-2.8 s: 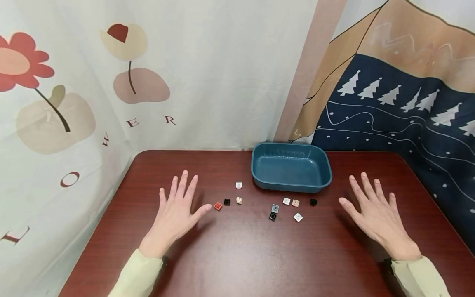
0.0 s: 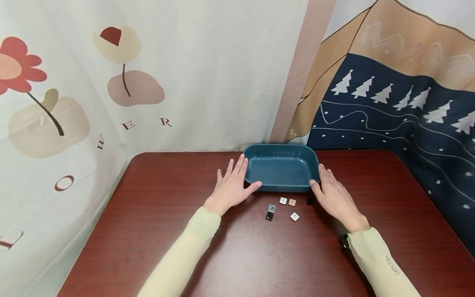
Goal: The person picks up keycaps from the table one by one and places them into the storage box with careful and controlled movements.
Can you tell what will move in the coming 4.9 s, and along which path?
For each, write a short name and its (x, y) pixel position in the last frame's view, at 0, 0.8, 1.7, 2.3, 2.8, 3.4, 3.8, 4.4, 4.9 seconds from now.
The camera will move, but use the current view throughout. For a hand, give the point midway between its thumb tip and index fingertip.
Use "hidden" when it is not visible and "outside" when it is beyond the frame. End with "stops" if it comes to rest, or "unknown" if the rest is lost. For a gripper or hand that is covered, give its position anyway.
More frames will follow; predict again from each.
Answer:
black keycap: (310, 201) (310, 201) (310, 201) (309, 204) (309, 204) (315, 191) (312, 178) (301, 169) (294, 168)

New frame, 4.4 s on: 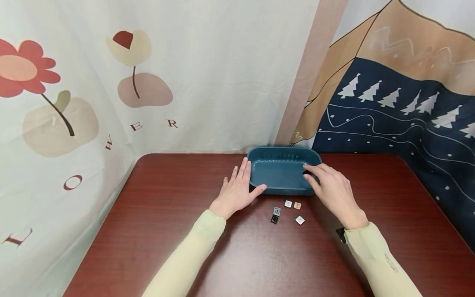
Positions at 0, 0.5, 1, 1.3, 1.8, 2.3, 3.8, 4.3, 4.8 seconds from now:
black keycap: (307, 172) (300, 171) (297, 173) (296, 178) (295, 183) stops
right hand: (298, 172) (291, 170) (289, 172) (289, 172) (293, 170) (295, 184) (292, 218) (289, 222) (290, 225)

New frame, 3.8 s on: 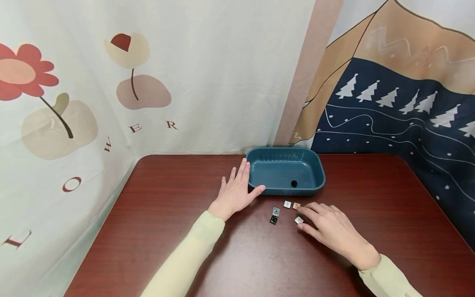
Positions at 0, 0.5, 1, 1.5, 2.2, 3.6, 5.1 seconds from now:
white keycap: (299, 220) (299, 220) (298, 223) (299, 223) (303, 211) (296, 180) (285, 173)
right hand: (291, 218) (288, 223) (290, 226) (292, 226) (297, 212) (287, 182) (277, 173)

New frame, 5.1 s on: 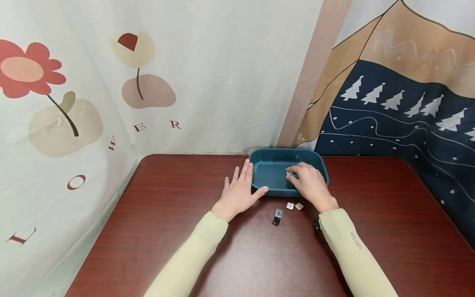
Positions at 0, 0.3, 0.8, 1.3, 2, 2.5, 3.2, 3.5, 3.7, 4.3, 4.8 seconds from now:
right hand: (280, 174) (280, 173) (285, 170) (290, 181) (292, 202) (291, 208) (290, 207) (292, 208) (292, 209) (295, 208) (293, 202)

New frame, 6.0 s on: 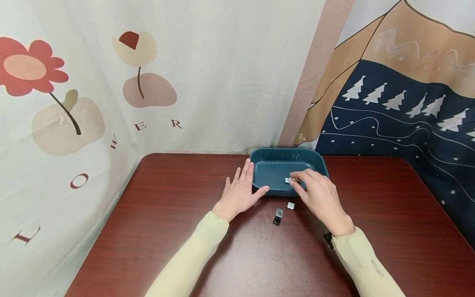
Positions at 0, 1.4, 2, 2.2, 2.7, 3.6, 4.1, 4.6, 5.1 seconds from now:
peach patterned keycap: (293, 179) (281, 180) (283, 184) stops
right hand: (284, 180) (273, 179) (275, 176) (275, 177) (278, 184) (275, 209) (278, 212) (281, 212) (286, 213)

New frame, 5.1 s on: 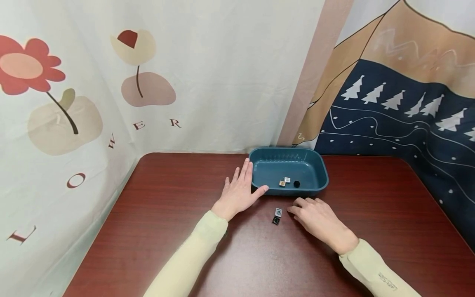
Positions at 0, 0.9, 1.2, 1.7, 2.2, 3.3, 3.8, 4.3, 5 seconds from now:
white keycap: (291, 211) (300, 211) (302, 205) (307, 191) (308, 180) (295, 168) (294, 169) (292, 174) (292, 177)
right hand: (285, 213) (294, 213) (295, 207) (301, 193) (300, 181) (287, 169) (285, 170) (285, 173) (289, 172)

